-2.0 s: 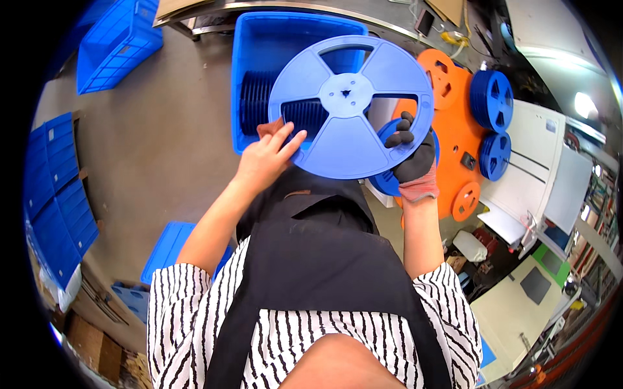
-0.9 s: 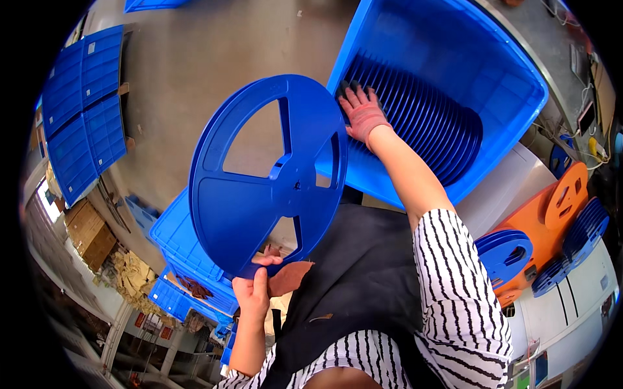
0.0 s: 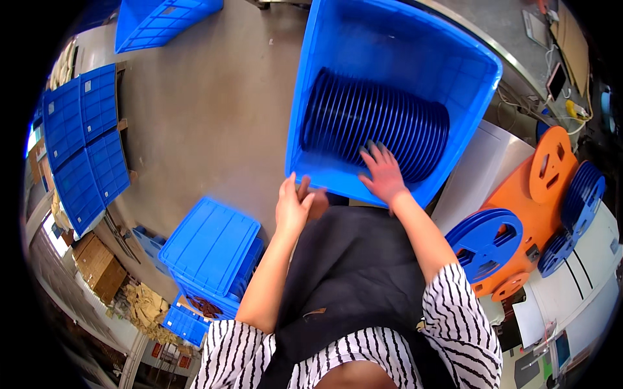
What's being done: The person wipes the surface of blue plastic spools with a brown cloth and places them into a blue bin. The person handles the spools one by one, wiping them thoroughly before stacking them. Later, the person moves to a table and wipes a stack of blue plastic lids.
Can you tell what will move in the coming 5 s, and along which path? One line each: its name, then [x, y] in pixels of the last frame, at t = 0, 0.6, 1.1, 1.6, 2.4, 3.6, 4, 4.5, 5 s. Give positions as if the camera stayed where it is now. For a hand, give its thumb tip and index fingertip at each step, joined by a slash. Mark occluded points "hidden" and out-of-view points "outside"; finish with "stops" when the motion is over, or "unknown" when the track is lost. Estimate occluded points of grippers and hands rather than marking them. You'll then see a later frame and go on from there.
brown cloth: [316, 202] [302, 230] [289, 219] [278, 222] [471, 287] [356, 332] [401, 210] [424, 190] [431, 208]
blue plastic spool: [486, 246] [486, 246] [486, 256] [510, 323] [480, 346] [515, 351] [486, 182] [482, 159] [491, 189]
blue plastic spool: hidden hidden hidden hidden hidden [510, 347] [507, 335] [508, 326] [511, 327]
left hand: [310, 194]/[291, 174] [305, 244]/[299, 213] [288, 231]/[291, 202] [280, 233]/[290, 225] [431, 315]/[467, 309] [374, 308]/[390, 290] [421, 176]/[428, 176] [444, 160]/[443, 160] [447, 183]/[449, 181]
right hand: [362, 176]/[362, 150] [418, 247]/[448, 246] [431, 245]/[448, 240] [498, 367]/[505, 357] outside [521, 371]/[522, 352] [514, 359]/[512, 341] [512, 349]/[509, 334] [513, 353]/[510, 336]

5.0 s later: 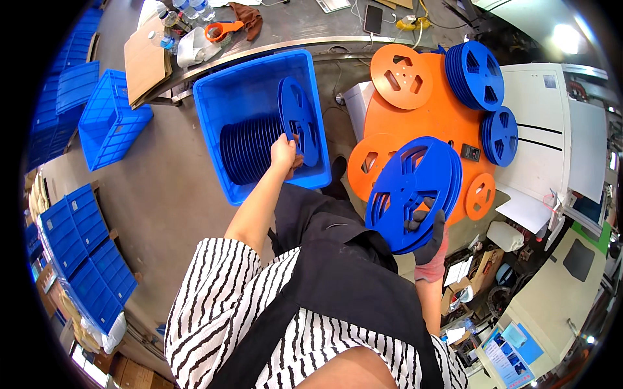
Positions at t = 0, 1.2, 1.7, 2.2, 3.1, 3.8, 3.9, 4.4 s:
brown cloth: [296, 161] [270, 162] [270, 164] [260, 175] [251, 212] [295, 154] [299, 153] [280, 163]
blue plastic spool: [413, 193] [404, 165] [372, 165] [351, 160] [260, 144] [293, 112] [297, 113] hidden
blue plastic spool: hidden hidden hidden hidden [407, 183] [415, 182] [415, 181] [400, 160]
left hand: [293, 141]/[297, 140] [277, 170]/[272, 143] [279, 194]/[298, 183] [271, 198]/[284, 188] [246, 188]/[249, 180] [290, 134]/[291, 131] [295, 134]/[293, 131] [284, 156]/[276, 137]
right hand: [444, 213]/[429, 203] [475, 223]/[460, 202] [464, 220]/[443, 189] [468, 212]/[433, 173] [464, 209]/[441, 199] [454, 201]/[436, 194] [455, 201]/[435, 197] [459, 212]/[444, 208]

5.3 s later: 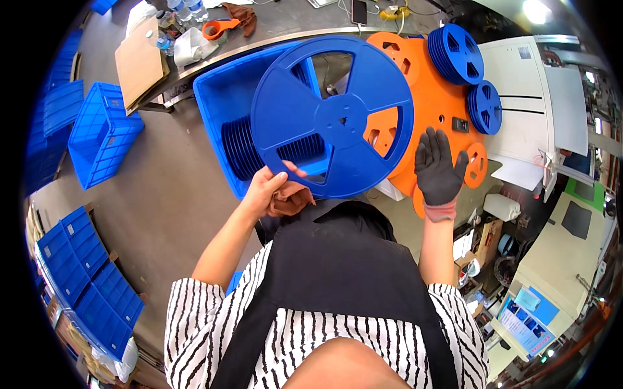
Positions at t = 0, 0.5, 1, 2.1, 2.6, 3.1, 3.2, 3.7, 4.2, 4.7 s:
brown cloth: [291, 199] [269, 191] [287, 144] [309, 205] [316, 214] [308, 201] [299, 200] [271, 148] [379, 137] [302, 152]
blue plastic spool: [340, 121] [288, 116] [276, 104] hidden hidden hidden hidden hidden hidden hidden
blue plastic spool: [461, 54] [461, 54] [461, 54] [458, 49] [459, 54] [457, 63] [462, 64] [387, 109] [358, 144] [369, 128]
left hand: [285, 171]/[292, 167] [258, 166]/[264, 162] [276, 128]/[278, 126] [311, 215]/[306, 202] [327, 220]/[313, 211] [313, 213]/[308, 205] [304, 210]/[303, 204] [272, 165]/[272, 151] [342, 160]/[367, 139] [305, 191]/[324, 169]
right hand: [465, 153]/[439, 131] [446, 164]/[424, 150] [444, 144]/[423, 137] [439, 35]/[453, 39] [423, 46]/[432, 50] [427, 71]/[432, 65] [437, 75]/[437, 69] [468, 146]/[449, 124] [448, 183]/[422, 156] [464, 158]/[442, 133]

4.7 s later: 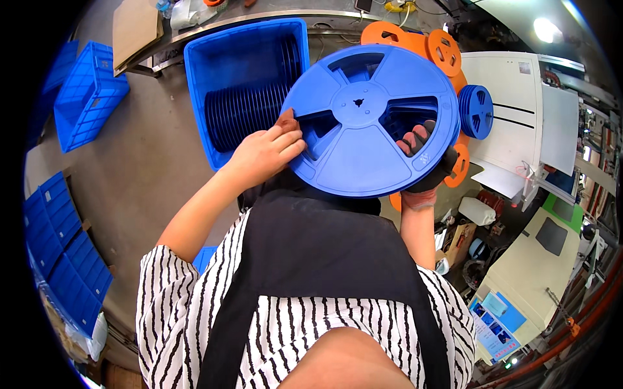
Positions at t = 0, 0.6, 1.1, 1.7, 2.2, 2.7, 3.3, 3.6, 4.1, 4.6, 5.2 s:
brown cloth: [286, 122] [252, 147] [245, 136] [281, 109] [321, 107] [303, 151] [270, 146] [262, 121] [279, 108] [320, 105] [304, 153]
blue plastic spool: [359, 104] [299, 65] [254, 78] [289, 63] hidden hidden hidden hidden hidden hidden hidden
blue plastic spool: hidden [396, 125] [395, 131] [404, 141] [407, 126] [376, 109] [304, 72] [259, 77] [276, 71] hidden hidden
blue plastic spool: hidden hidden hidden hidden hidden [409, 129] [396, 131] [397, 129] [403, 133] [406, 104] [348, 85]
left hand: [283, 162]/[306, 141] [237, 125]/[248, 119] [238, 111]/[242, 109] [280, 89]/[282, 89] [311, 136]/[336, 118] [307, 139]/[320, 128] [257, 119]/[264, 113] [255, 102]/[257, 98] [277, 92]/[275, 88] [312, 125]/[336, 114] [296, 142]/[306, 126]
right hand: [452, 149]/[432, 122] [453, 145]/[438, 134] [449, 156]/[435, 145] [452, 175]/[439, 160] [469, 178]/[455, 176] [466, 142]/[444, 126] [448, 151]/[435, 141] [445, 151]/[432, 144] [446, 154]/[432, 145] [471, 158]/[460, 147] [449, 127]/[422, 109]

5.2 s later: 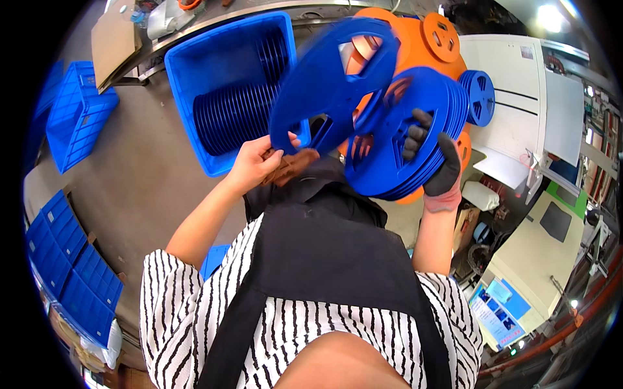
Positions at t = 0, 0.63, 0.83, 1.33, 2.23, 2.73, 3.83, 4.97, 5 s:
brown cloth: [291, 166] [254, 157] [243, 134] [257, 115] [300, 126] [289, 173] [244, 121] [278, 125] [279, 124]
blue plastic spool: [333, 88] [284, 93] [239, 88] [254, 81] hidden hidden hidden hidden hidden
blue plastic spool: [397, 131] [389, 145] [392, 144] [399, 144] [388, 116] [329, 90] [235, 86] hidden hidden
blue plastic spool: hidden hidden hidden hidden hidden [403, 133] [386, 140] [384, 109] [382, 110]
left hand: [282, 155]/[291, 136] [238, 142]/[245, 129] [231, 120]/[234, 110] [253, 100]/[251, 95] [303, 157]/[324, 142] [269, 139]/[280, 131] [228, 105]/[230, 102] [295, 150]/[313, 139] [294, 151]/[312, 141]
right hand: [447, 134]/[417, 113] [432, 157]/[413, 142] [431, 158]/[415, 144] [433, 162]/[418, 148] [476, 171]/[458, 145] [443, 135]/[419, 121] [420, 147]/[402, 143] [472, 170]/[451, 144] [472, 169]/[451, 145]

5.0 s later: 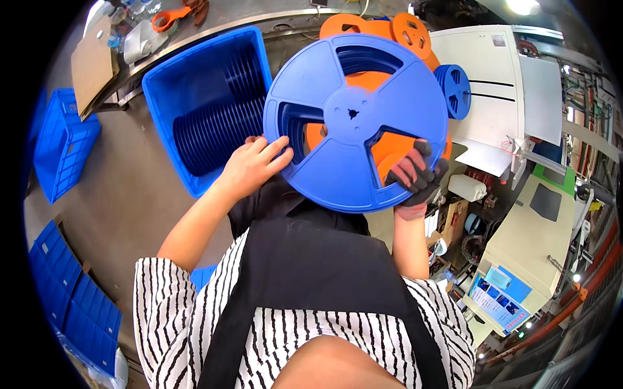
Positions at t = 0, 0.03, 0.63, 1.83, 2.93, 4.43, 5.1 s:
brown cloth: [253, 141] [254, 140] [246, 186] [219, 141] [240, 131] [245, 191] [215, 143]
blue plastic spool: [353, 115] [352, 116] [279, 109] [211, 108] [222, 95] hidden hidden
blue plastic spool: hidden hidden [374, 148] [363, 135] [365, 133] [285, 112] [206, 109]
left hand: [272, 164]/[288, 152] [271, 165]/[287, 153] [230, 161]/[240, 149] [208, 129]/[210, 122] [232, 120]/[224, 112] [231, 169]/[239, 160] [206, 134]/[207, 129]
right hand: [449, 164]/[424, 141] [449, 163]/[424, 142] [390, 151]/[386, 147] [413, 142]/[399, 143] [426, 155]/[408, 150] [434, 157]/[411, 147] [426, 156]/[402, 150]

